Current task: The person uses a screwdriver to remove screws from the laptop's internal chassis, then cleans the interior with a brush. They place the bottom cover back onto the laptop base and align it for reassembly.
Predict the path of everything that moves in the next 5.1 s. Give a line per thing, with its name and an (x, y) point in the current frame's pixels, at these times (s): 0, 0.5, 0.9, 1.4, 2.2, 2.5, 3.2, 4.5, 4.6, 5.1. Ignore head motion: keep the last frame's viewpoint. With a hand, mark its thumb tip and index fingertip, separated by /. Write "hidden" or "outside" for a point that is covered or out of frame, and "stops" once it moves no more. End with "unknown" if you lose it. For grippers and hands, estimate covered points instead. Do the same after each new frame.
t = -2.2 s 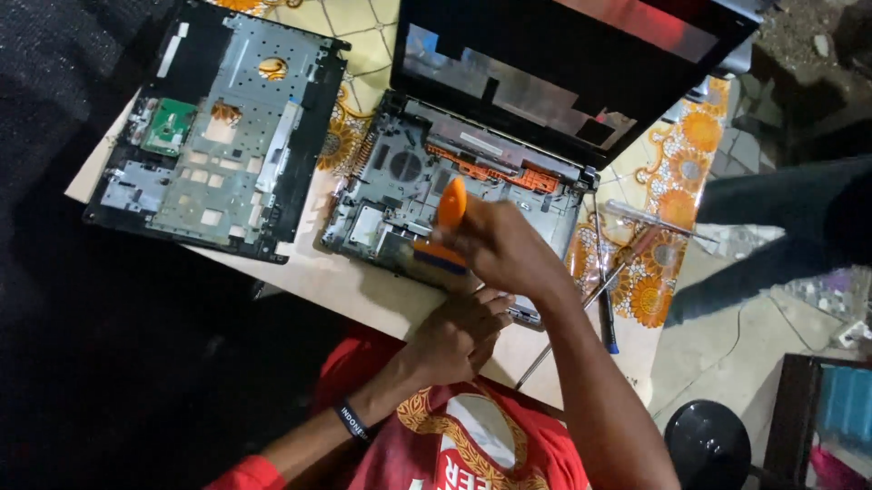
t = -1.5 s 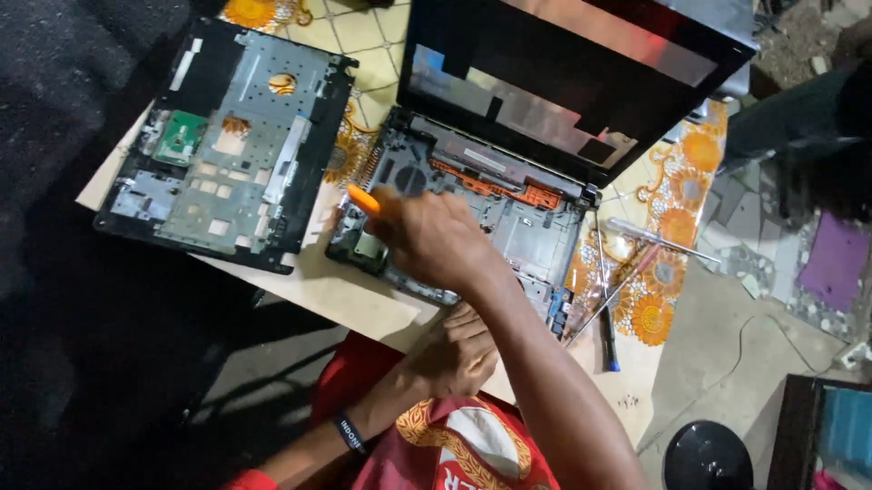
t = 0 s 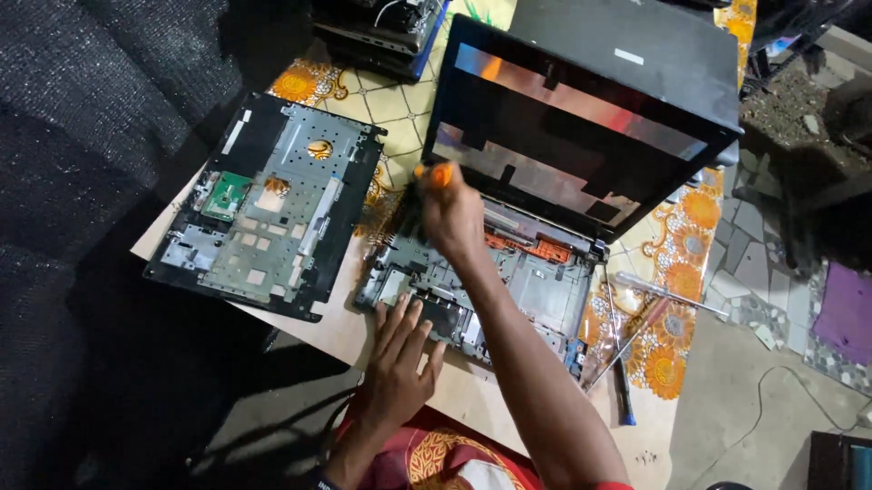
orange-handled paintbrush: (431, 182) (444, 169) (488, 189) (576, 206) (619, 239) (621, 265) (653, 317) (639, 373) (635, 373) (619, 367)
right hand: (434, 179)/(432, 178) (439, 169)/(442, 162) (489, 201)/(477, 195) (584, 219)/(574, 216) (608, 250)/(617, 246) (623, 278)/(615, 269) (665, 313)/(648, 306) (638, 372)/(640, 361) (632, 376)/(635, 361) (608, 374)/(616, 361)

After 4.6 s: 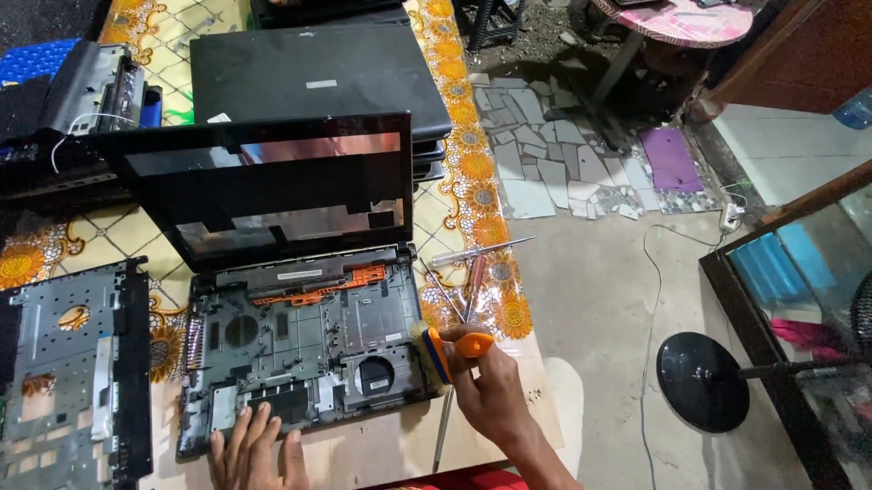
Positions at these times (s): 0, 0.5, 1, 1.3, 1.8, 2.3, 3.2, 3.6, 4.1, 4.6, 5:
orange-handled paintbrush: (452, 350) (449, 348) (440, 345) (444, 391) (468, 353) (415, 315) (405, 304) (376, 276) (298, 280) (206, 291) (367, 243)
right hand: (450, 354)/(449, 339) (442, 361)/(445, 344) (432, 362)/(434, 348) (433, 418)/(431, 418) (458, 365)/(458, 367) (416, 323)/(404, 316) (413, 318)/(396, 310) (389, 289)/(379, 262) (307, 291)/(302, 295) (237, 298)/(208, 274) (374, 253)/(356, 235)

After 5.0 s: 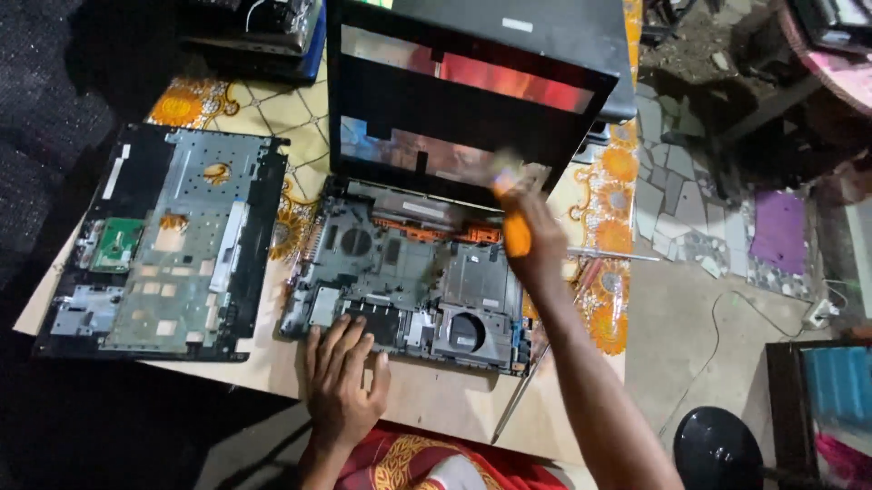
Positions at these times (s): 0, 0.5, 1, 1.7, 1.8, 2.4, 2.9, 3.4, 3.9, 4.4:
orange-handled paintbrush: (512, 204) (378, 169) (380, 349) (645, 211) (620, 189) (574, 197) stops
black laptop palmrest cover: (169, 244) (169, 244) (169, 244) (169, 244) (169, 244) (169, 244) (169, 244) (169, 244) (178, 246) (159, 268)
left hand: (381, 353)/(373, 339) (381, 352)/(372, 337) (390, 360)/(364, 332) (394, 357)/(378, 328) (395, 358)/(379, 327) (397, 354)/(380, 329) (366, 366)/(358, 345) (144, 364)/(144, 374) (158, 351)/(154, 382) (128, 371)/(117, 377)
right hand: (510, 217)/(506, 192) (382, 207)/(370, 141) (368, 369)/(352, 351) (639, 209)/(638, 206) (615, 191)/(614, 191) (610, 239)/(605, 240) (599, 363)/(596, 354) (595, 364)/(594, 351) (567, 362)/(565, 351) (552, 363)/(541, 353)

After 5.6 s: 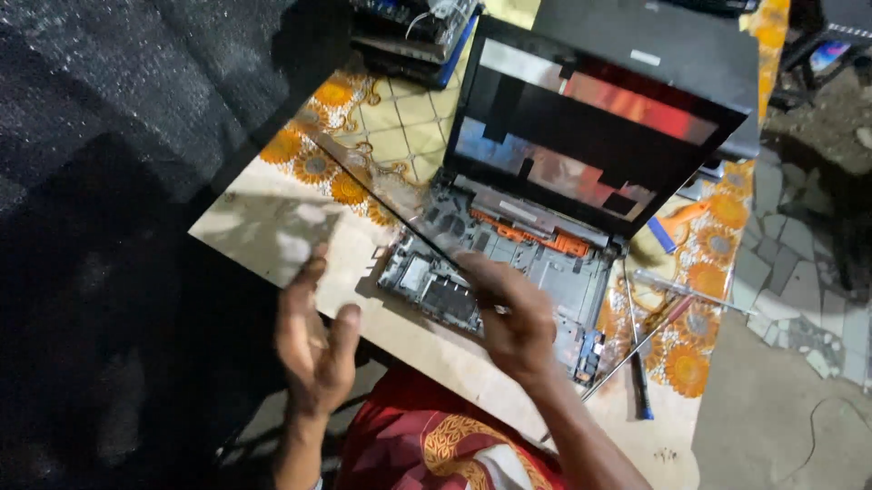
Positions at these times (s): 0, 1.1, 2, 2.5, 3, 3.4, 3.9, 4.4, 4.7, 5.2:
black laptop palmrest cover: (395, 207) (502, 230) (410, 226) (426, 300) (506, 254) (608, 218) (551, 283) (513, 295) (516, 287) (507, 268)
left hand: (349, 310)/(324, 265) (400, 333)/(395, 338) (318, 282)/(317, 217) (316, 259)/(328, 240) unknown
right hand: (480, 290)/(464, 261) (585, 350)/(577, 333) (604, 372)/(579, 333) (470, 389)/(464, 377) (507, 336)/(532, 349) (648, 329)/(664, 302) (521, 360)/(520, 382) (619, 426)/(591, 432) (624, 397)/(603, 388) (584, 356)/(592, 383)

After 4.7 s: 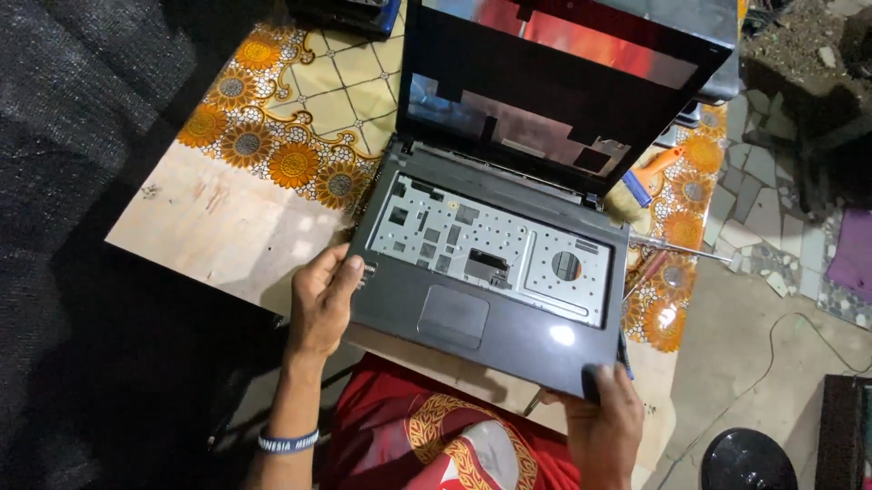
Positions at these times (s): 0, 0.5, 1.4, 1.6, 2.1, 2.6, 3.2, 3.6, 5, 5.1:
black laptop palmrest cover: (488, 267) (478, 242) (476, 234) (474, 235) (481, 237) (473, 237) (467, 237) (474, 237) (466, 244) (467, 244)
left hand: (355, 258)/(361, 263) (362, 226)/(348, 218) (385, 240)/(348, 217) (392, 245)/(346, 218) (418, 236)/(404, 192) (511, 206)/(508, 169) (505, 202)/(501, 171) (411, 170)/(370, 160) (395, 137)/(389, 132) (391, 129)/(393, 128)
right hand: (606, 366)/(585, 356) (564, 325)/(574, 350) (560, 321)/(574, 330) (561, 328)/(566, 335) (569, 308)/(589, 292) (567, 235)/(586, 220) (587, 244)/(588, 242) (573, 285)/(568, 291) (590, 211)/(588, 220) (588, 211)/(588, 220)

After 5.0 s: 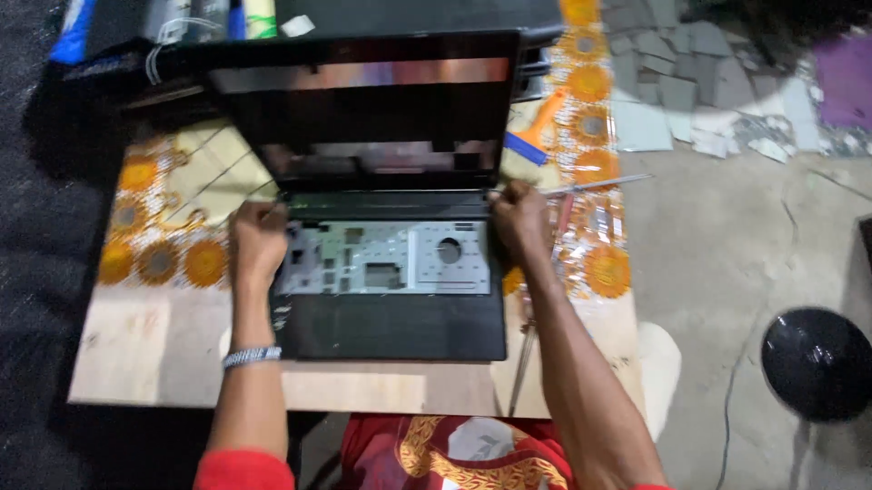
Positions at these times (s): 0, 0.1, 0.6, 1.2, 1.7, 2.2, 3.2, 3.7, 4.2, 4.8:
open black laptop chassis: (388, 192) (394, 190) (397, 195) (389, 193) (390, 210) (375, 207) (383, 189) stops
left hand: (283, 203)/(280, 197) (279, 195)/(285, 192) (290, 201)/(289, 196) (274, 203)/(286, 204) (283, 194)/(282, 204) (396, 265)/(404, 255) (488, 254)/(475, 206) (329, 362)/(295, 292) (294, 358)/(285, 319) (301, 358)/(280, 314)
right hand: (491, 195)/(496, 203) (490, 196)/(496, 203) (511, 196)/(510, 197) (484, 181)/(502, 130) (501, 166)/(511, 164) (502, 146)/(494, 136) (510, 201)/(522, 169) (469, 365)/(475, 304) (470, 354)/(479, 328) (462, 354)/(487, 314)

